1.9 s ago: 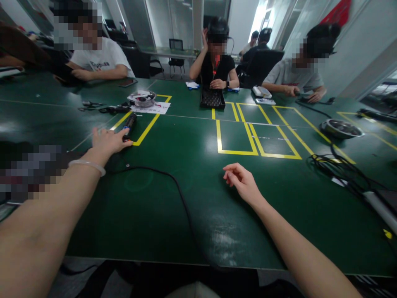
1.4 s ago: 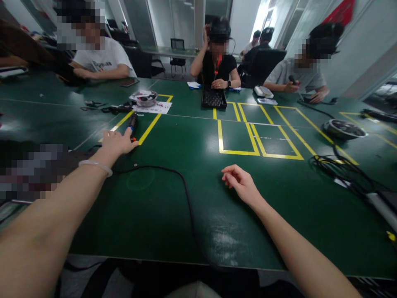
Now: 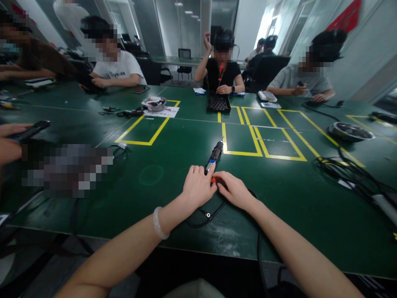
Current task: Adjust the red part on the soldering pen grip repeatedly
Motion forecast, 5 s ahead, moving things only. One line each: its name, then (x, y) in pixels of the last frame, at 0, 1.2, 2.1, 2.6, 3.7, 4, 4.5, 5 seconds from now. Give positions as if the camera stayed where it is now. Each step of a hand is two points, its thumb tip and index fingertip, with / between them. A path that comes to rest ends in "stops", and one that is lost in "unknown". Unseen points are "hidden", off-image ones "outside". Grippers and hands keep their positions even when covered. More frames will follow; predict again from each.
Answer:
black and blue corded soldering pen with red part: (212, 162) (213, 161) (212, 161) (216, 163) (217, 164) (217, 163) (217, 163) (203, 154)
left hand: (214, 182)/(214, 163) (213, 181)/(214, 163) (213, 180)/(214, 163) (216, 186)/(217, 166) (218, 191)/(219, 167) (218, 191)/(218, 167) (220, 190)/(221, 168) (204, 173)/(206, 155)
right hand: (220, 185)/(211, 178) (219, 185)/(212, 178) (218, 185)/(212, 178) (218, 184)/(215, 182) (220, 188)/(222, 184) (221, 190)/(220, 186) (224, 191)/(218, 187) (225, 179)/(222, 174)

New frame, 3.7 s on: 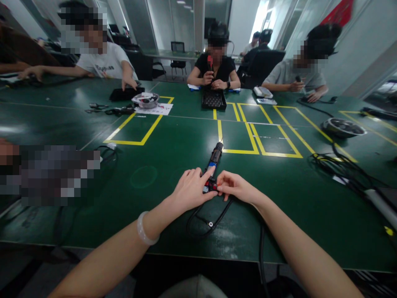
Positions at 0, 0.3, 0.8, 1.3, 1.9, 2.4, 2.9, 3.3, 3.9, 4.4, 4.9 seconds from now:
black and blue corded soldering pen with red part: (213, 164) (212, 164) (213, 163) (198, 154) (145, 129) (139, 127) (163, 140) (197, 157) (204, 160) stops
left hand: (214, 192)/(215, 168) (214, 192)/(214, 168) (216, 191)/(217, 168) (200, 173)/(201, 155) (151, 142)/(146, 130) (148, 141)/(139, 129) (170, 150)/(168, 143) (202, 175)/(203, 163) (209, 190)/(210, 165) (209, 189)/(210, 166) (209, 186)/(210, 166)
right hand: (217, 190)/(218, 185) (217, 191)/(216, 187) (221, 192)/(214, 188) (221, 180)/(218, 174) (222, 172)/(221, 169) (223, 168)/(222, 170) (224, 166)/(221, 166) (213, 180)/(205, 174) (210, 186)/(205, 184) (207, 179)/(212, 182) (208, 177)/(212, 183)

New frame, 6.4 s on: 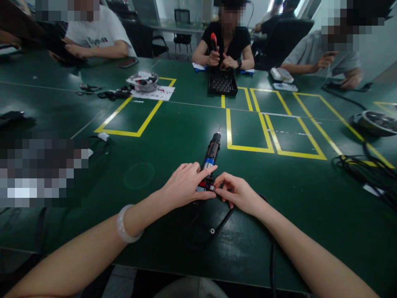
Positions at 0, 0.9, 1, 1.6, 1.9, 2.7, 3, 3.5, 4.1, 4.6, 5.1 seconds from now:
black and blue corded soldering pen with red part: (210, 161) (210, 161) (210, 161) (202, 154) (171, 137) (125, 115) (126, 116) (162, 133) (214, 159) stops
left hand: (215, 194)/(215, 166) (215, 194)/(216, 166) (215, 193)/(216, 167) (202, 180)/(206, 159) (175, 158)/(176, 140) (138, 128)/(129, 118) (136, 127)/(129, 119) (168, 148)/(165, 136) (216, 184)/(215, 162) (211, 192)/(217, 167) (212, 191)/(217, 166)
right hand: (214, 192)/(215, 189) (216, 191)/(214, 187) (218, 193)/(214, 186) (228, 179)/(223, 175) (233, 170)/(229, 169) (230, 174)/(226, 174) (230, 174)/(225, 175) (231, 172)/(226, 169) (221, 186)/(210, 181) (217, 187)/(218, 187) (219, 182)/(223, 186)

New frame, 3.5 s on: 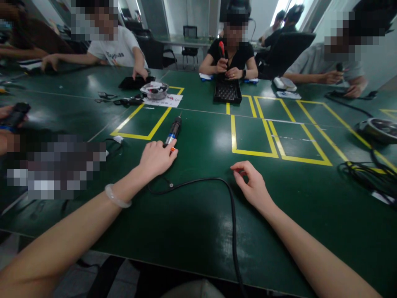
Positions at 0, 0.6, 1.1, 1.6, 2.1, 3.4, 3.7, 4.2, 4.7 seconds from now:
black and blue corded soldering pen with red part: (172, 137) (220, 161) (220, 162) (221, 162) (221, 161) (221, 161) (221, 162) (220, 161) (196, 149)
left hand: (177, 150)/(174, 140) (222, 185)/(221, 164) (217, 192)/(223, 169) (217, 192)/(222, 168) (218, 191)/(223, 168) (219, 192)/(223, 168) (220, 192)/(223, 168) (218, 187)/(223, 167) (196, 169)/(198, 151)
right hand: (236, 174)/(231, 171) (226, 187)/(216, 181) (222, 187)/(223, 188) (225, 182)/(228, 187) (223, 191)/(224, 188) (223, 192)/(221, 187) (226, 193)/(220, 185) (227, 190)/(221, 182) (236, 177)/(233, 169)

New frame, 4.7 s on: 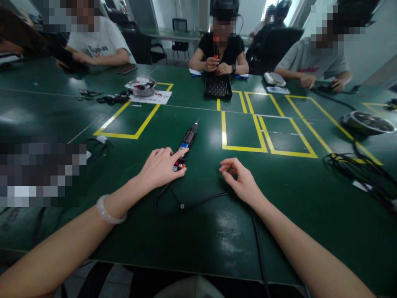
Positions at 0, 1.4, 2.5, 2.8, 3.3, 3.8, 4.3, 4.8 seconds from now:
black and blue corded soldering pen with red part: (184, 147) (120, 121) (202, 159) (205, 160) stops
left hand: (185, 168)/(187, 149) (135, 134)/(122, 125) (207, 182)/(208, 162) (210, 186)/(208, 163) (211, 192)/(211, 166) stops
right hand: (225, 173)/(221, 165) (221, 175)/(217, 170) (214, 185)/(203, 176) (212, 187)/(206, 183) (211, 180)/(215, 185) (211, 186)/(214, 184) (214, 192)/(214, 193) (214, 191)/(211, 187)

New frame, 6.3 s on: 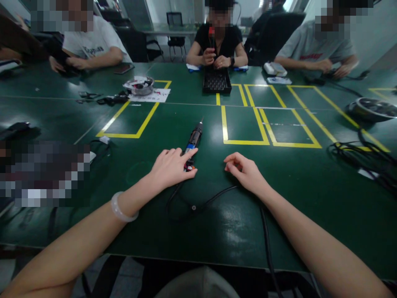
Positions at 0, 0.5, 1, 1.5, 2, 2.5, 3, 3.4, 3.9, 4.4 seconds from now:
black and blue corded soldering pen with red part: (191, 147) (140, 122) (124, 119) (134, 121) (181, 142) (206, 153) stops
left hand: (196, 169)/(196, 148) (149, 134)/(142, 122) (134, 129)/(124, 120) (142, 132)/(134, 124) (187, 160)/(184, 143) (213, 178)/(212, 157) (217, 187)/(214, 159) stops
right hand: (229, 166)/(225, 164) (228, 166)/(225, 167) (227, 167)/(223, 168) (225, 167)/(222, 168) (223, 170)/(217, 166) (219, 177)/(209, 172) (215, 172)/(220, 178) (216, 171)/(220, 177) (216, 180)/(218, 179) (217, 183)/(216, 179)

